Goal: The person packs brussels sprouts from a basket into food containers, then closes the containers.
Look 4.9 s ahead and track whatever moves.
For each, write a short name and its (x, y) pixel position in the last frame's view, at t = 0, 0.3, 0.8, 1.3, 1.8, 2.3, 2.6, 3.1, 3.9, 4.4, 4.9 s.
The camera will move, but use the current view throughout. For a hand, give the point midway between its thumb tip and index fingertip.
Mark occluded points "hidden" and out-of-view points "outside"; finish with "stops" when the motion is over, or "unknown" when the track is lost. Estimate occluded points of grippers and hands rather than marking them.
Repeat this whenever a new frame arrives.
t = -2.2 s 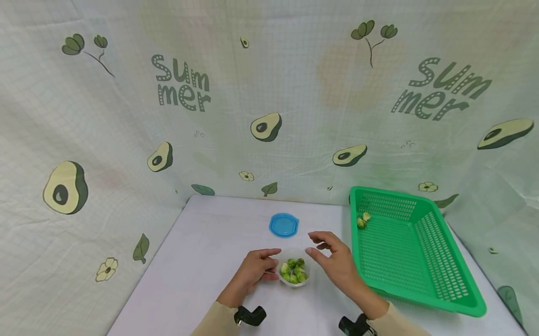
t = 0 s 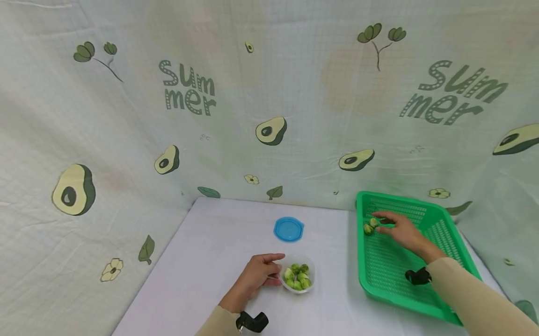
green brussels sprout: (368, 229) (368, 229) (367, 229) (368, 229) (368, 234) (368, 236) (369, 234) (372, 227) (378, 222) (375, 220) (366, 221)
right hand: (378, 223) (377, 227) (372, 230) (373, 233) (372, 237) (370, 240) (373, 236) (377, 229) (385, 223) (382, 220) (371, 223)

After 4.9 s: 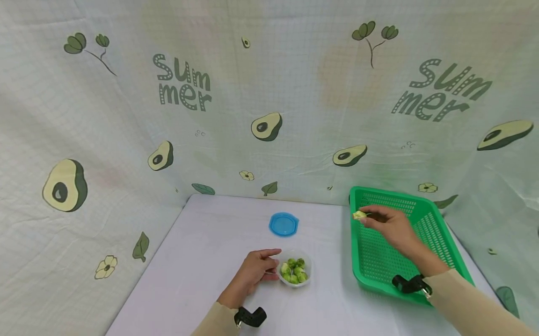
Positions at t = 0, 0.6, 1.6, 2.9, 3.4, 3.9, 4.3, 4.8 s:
green brussels sprout: (360, 215) (342, 222) (297, 250) (287, 259) stops
right hand: (365, 217) (347, 226) (300, 253) (290, 260) (297, 249) (300, 244) (309, 238) (337, 222)

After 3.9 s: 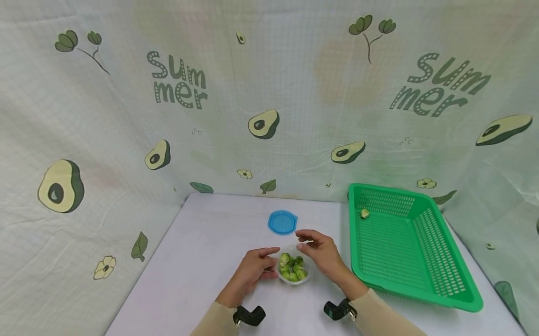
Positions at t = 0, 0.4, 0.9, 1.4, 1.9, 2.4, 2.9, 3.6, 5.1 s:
right hand: (298, 242) (308, 236) (335, 220) (363, 200) (371, 197) (373, 201) (369, 208) (371, 220) (375, 210)

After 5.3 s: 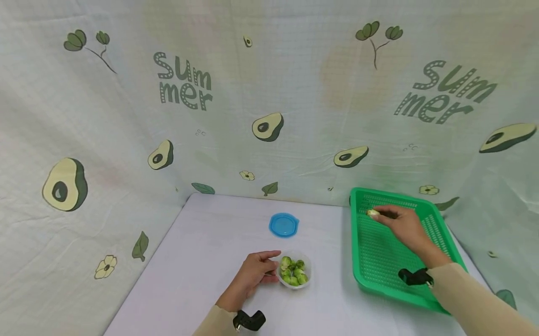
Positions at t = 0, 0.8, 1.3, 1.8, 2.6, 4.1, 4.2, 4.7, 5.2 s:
green brussels sprout: (372, 213) (354, 216) (334, 226) (311, 246) (295, 267) (293, 272) stops
right hand: (377, 214) (359, 218) (337, 229) (314, 251) (296, 271) (301, 261) (302, 260) (308, 249) (318, 233)

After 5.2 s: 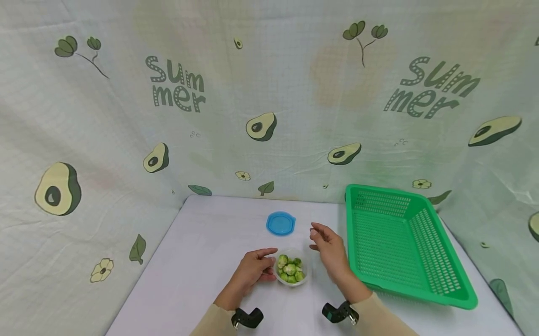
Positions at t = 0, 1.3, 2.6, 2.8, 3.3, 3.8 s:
left hand: (277, 258) (257, 212) (265, 216) (267, 217) (271, 218) (271, 220)
right hand: (313, 230) (315, 201) (301, 221) stops

